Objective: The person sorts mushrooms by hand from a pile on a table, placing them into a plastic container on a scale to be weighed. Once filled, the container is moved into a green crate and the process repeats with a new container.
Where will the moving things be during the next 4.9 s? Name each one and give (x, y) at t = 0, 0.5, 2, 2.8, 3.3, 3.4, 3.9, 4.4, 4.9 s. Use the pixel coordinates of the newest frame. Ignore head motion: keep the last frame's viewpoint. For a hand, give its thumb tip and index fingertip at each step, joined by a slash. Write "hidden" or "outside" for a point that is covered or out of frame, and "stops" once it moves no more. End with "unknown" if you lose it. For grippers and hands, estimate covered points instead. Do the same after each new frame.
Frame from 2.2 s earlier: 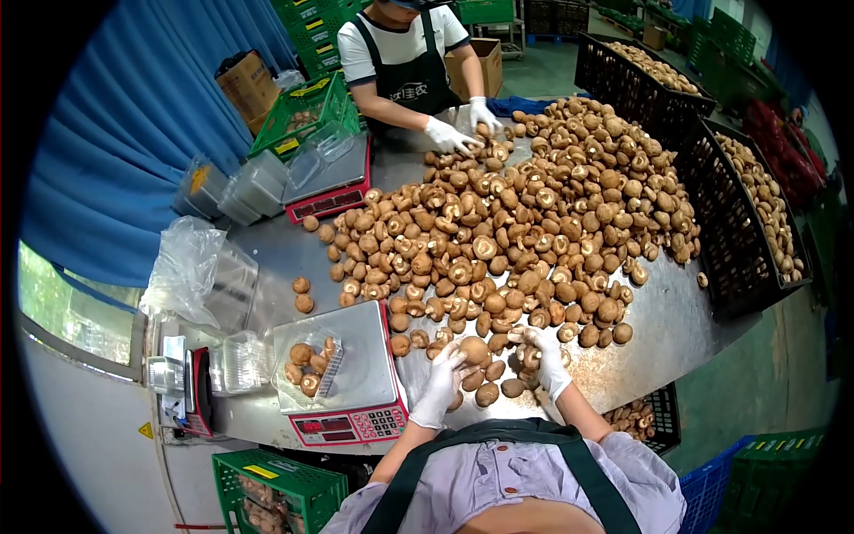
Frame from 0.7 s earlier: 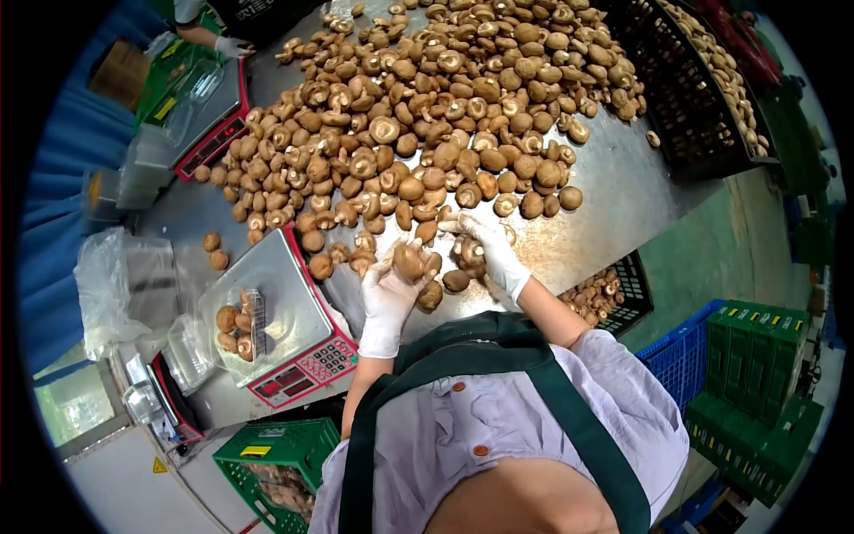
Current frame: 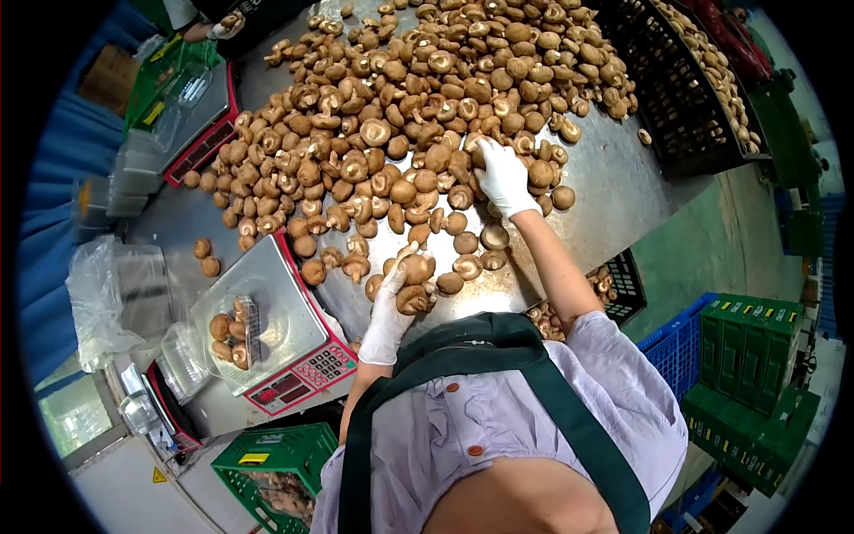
handful of brown mushrooms: (415, 283) (416, 277) (417, 287) (220, 322) (219, 324) (221, 323) (206, 331) (225, 335) (224, 345)
brown mushroom: (476, 147) (458, 192) (407, 267) hidden hidden hidden hidden hidden hidden
left hand: (397, 266)/(416, 254) (392, 255)/(406, 238) (392, 252)/(422, 248) (235, 316)/(206, 304) (219, 320)/(203, 311) (223, 321)/(206, 309) (200, 330)/(191, 324) (220, 334)/(212, 330) (323, 255)/(312, 234)
right hand: (480, 162)/(481, 146) (476, 183)/(467, 177) (426, 282)/(414, 237) (420, 259)/(409, 242) (429, 248)/(428, 235) (434, 238)/(433, 225) (419, 203)/(418, 176) (442, 243)/(440, 238) (424, 199)/(424, 157)

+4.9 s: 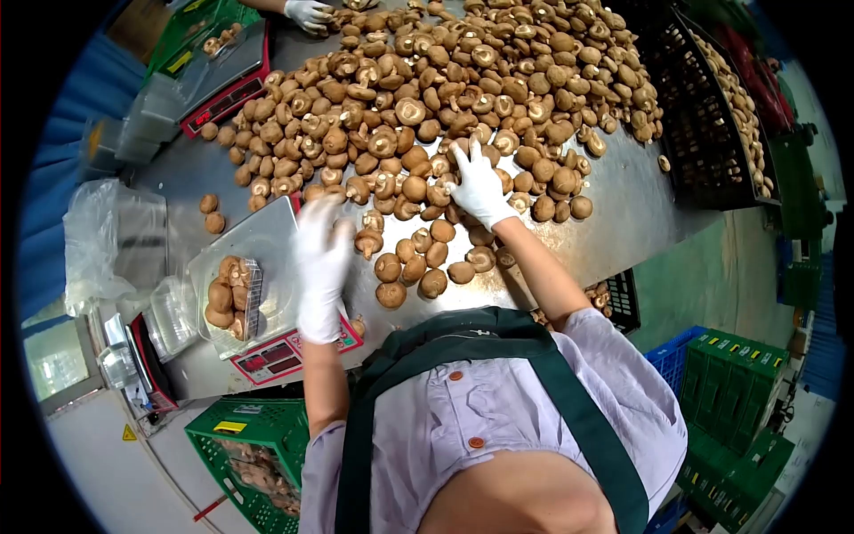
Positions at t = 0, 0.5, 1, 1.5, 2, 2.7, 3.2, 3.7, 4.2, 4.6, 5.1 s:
light brown mushroom: hidden hidden hidden hidden hidden (406, 133) (418, 155) (429, 172) (494, 97) (394, 217) (293, 253)
large brown mushroom: hidden hidden hidden hidden hidden hidden (367, 189) (386, 222) (382, 224) (378, 247) (303, 315)
small brown mushroom: hidden hidden hidden hidden (371, 197) (356, 252) (369, 254) (383, 256) (391, 252) (386, 275) (315, 348)
left hand: (344, 222)/(337, 199) (426, 222)/(425, 196) (387, 234)/(375, 212) (414, 247)/(404, 222) (370, 200)/(370, 182) (357, 241)/(354, 227) (364, 201)/(356, 181) (371, 232)/(383, 207) (377, 236)/(382, 197) (362, 239)/(373, 216) (302, 323)/(297, 298)
right hand: (449, 185)/(456, 144) (498, 218)/(498, 197) (441, 179)/(437, 159) (418, 211)/(415, 192) (440, 195)/(436, 183) (402, 153)/(396, 131) (424, 166)/(417, 141) (450, 157)/(425, 162) (509, 89)/(488, 79) (398, 233)/(388, 202) (288, 271)/(277, 244)

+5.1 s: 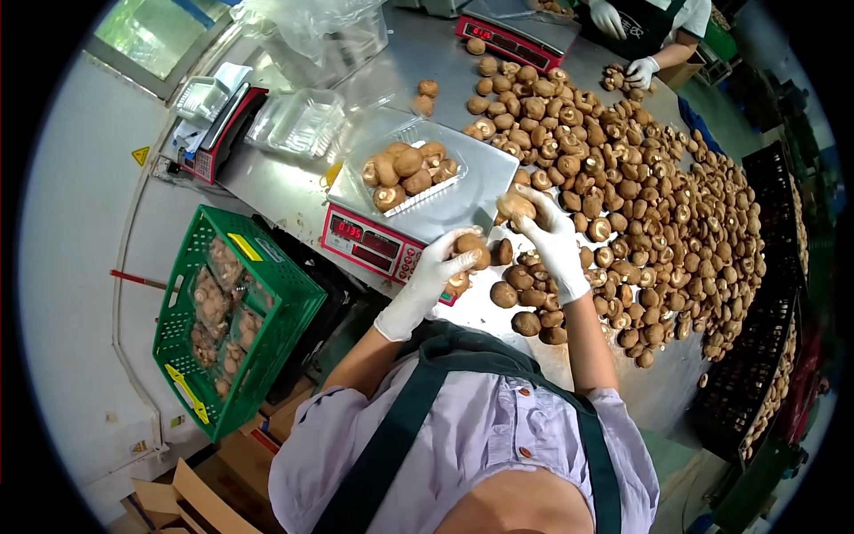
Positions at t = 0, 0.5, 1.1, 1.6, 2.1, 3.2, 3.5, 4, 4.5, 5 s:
clear plastic clamshell container: (411, 175) (411, 175) (411, 175) (411, 175) (411, 175) (409, 174) (408, 178) (428, 177) (415, 212) (400, 206)
light brown mushroom: (516, 207) (419, 139) (420, 135) (420, 135) (420, 135) hidden hidden hidden hidden hidden
large brown mushroom: (471, 250) (344, 216) (387, 163) (436, 157) (438, 158) (442, 165) (441, 171) hidden hidden hidden
small brown mushroom: (456, 280) (334, 249) (323, 206) (316, 178) (301, 164) (353, 237) (352, 248) (347, 222) (339, 194) hidden
left hand: (476, 256)/(479, 235) (331, 217)/(337, 205) (373, 162)/(386, 138) (301, 154)/(320, 147) (292, 137)/(306, 136) (371, 217)/(369, 211) (367, 220)/(367, 213) (367, 222)/(360, 203) (364, 195)/(350, 162) (377, 255)/(386, 252)
right hand: (518, 218)/(519, 191) (416, 144)/(419, 124) (382, 184)/(393, 143) (431, 178)/(442, 141) (488, 165)/(497, 148) (467, 183)/(467, 179) (472, 184)/(467, 186) (473, 205)/(476, 199) (470, 199)/(479, 198) (415, 264)/(416, 236)

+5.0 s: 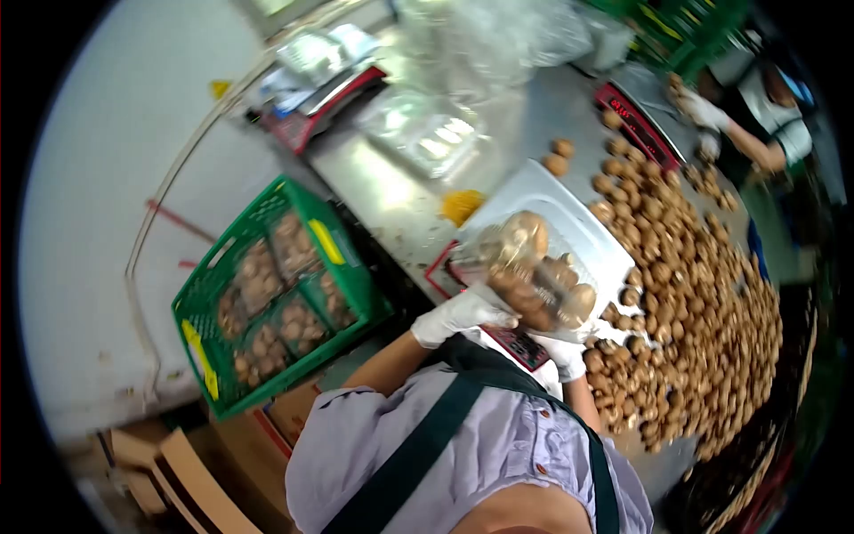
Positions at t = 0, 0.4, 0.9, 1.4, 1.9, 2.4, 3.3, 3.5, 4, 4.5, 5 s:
clear plastic clamshell container: (528, 274) (359, 253) (214, 290) (240, 284) hidden hidden hidden hidden hidden hidden hidden
clear plastic clamshell container: hidden (418, 130) (418, 130) (418, 130) (426, 130) (441, 138) (538, 236) (547, 241) (548, 250) stops
small brown mushroom: hidden hidden hidden hidden hidden hidden hidden (548, 257) (570, 276) stops
left hand: (509, 325)/(510, 319) (350, 284)/(353, 267) (208, 304)/(216, 308) (227, 278)/(223, 274) (446, 155)/(434, 145) (435, 148)/(431, 134) (553, 261)/(535, 252) (559, 266)/(557, 252) (625, 363)/(634, 357) (637, 353)/(649, 338) (650, 357)/(651, 345)
right hand: (525, 333)/(533, 307) (480, 315)/(477, 308) (471, 313)/(467, 308) (502, 323)/(499, 320) (542, 356)/(542, 351) (606, 360)/(603, 357) (613, 398)/(609, 394) (623, 407)/(621, 402) (657, 367)/(659, 362) (643, 355)/(655, 340) (673, 367)/(672, 350)

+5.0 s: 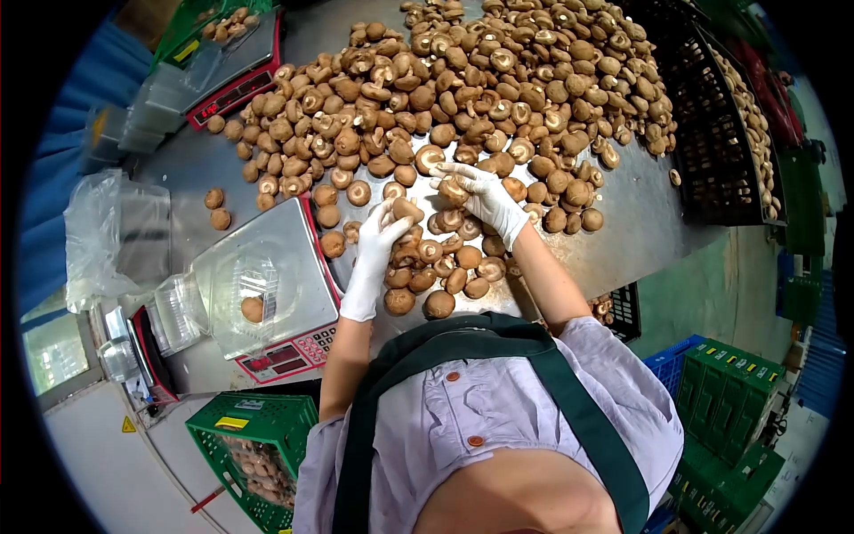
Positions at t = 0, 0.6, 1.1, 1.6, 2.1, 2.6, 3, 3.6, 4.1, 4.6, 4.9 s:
handful of brown mushrooms: (404, 212) (401, 256) (388, 253) (406, 272) (400, 268) (393, 244) (369, 265) (396, 261) (389, 254) (220, 313) (240, 306)
left hand: (409, 218)/(406, 202) (391, 224)/(411, 216) (382, 261)/(383, 222) (404, 253)/(413, 245) (392, 244)/(400, 228) (412, 244)/(382, 206) (345, 251)/(360, 226) (372, 238)/(386, 217) (396, 245)/(381, 224) (238, 311)/(194, 303) (251, 303)/(216, 290)
right hand: (458, 178)/(440, 166) (409, 203)/(394, 185) (411, 177)/(412, 149) (418, 216)/(418, 197) (426, 168)/(419, 160) (413, 222)/(412, 217) (377, 177)/(383, 156) (405, 242)/(388, 198) (405, 269)/(380, 216) (445, 237)/(430, 202) (429, 246)/(416, 221)

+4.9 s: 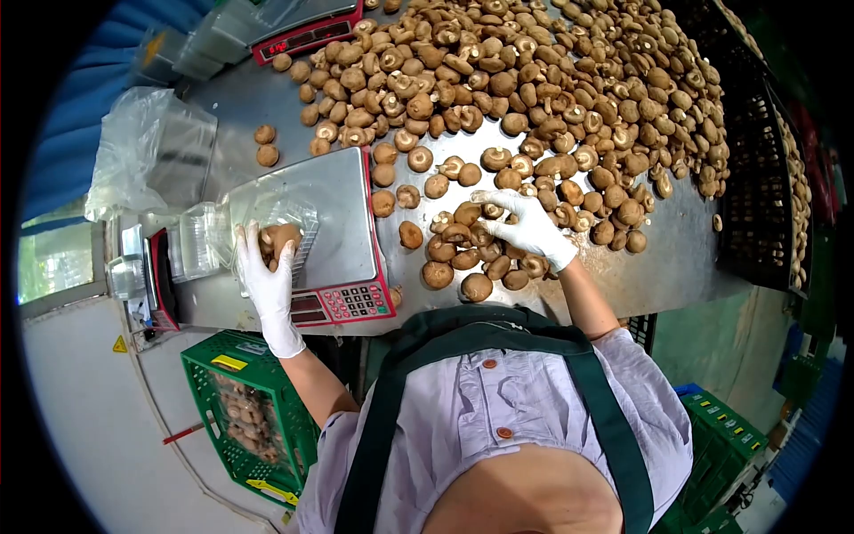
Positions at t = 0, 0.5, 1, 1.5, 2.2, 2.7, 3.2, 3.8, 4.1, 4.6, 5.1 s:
pair of brown mushrooms: hidden hidden hidden (427, 228) (444, 243) (418, 230) (432, 253) (406, 271) (432, 274) (435, 261) (433, 251)
left hand: (287, 243)/(253, 222) (371, 228)/(366, 211) (443, 224)/(437, 208) (433, 225)/(434, 200) (449, 260)/(439, 218) (425, 241)/(416, 213) (450, 254)/(445, 227) (403, 250)/(418, 241) (444, 289)/(436, 258) (416, 241)/(444, 238) (412, 229)/(438, 223)
right hand: (487, 226)/(479, 199) (450, 177)/(447, 159) (529, 200)/(533, 183) (501, 261)/(508, 238) (513, 254)/(517, 234) (480, 217)/(487, 191) (493, 251)/(493, 235) (530, 235)/(533, 218) (517, 239)/(516, 226) (501, 245)/(505, 225) (524, 228)/(530, 211)

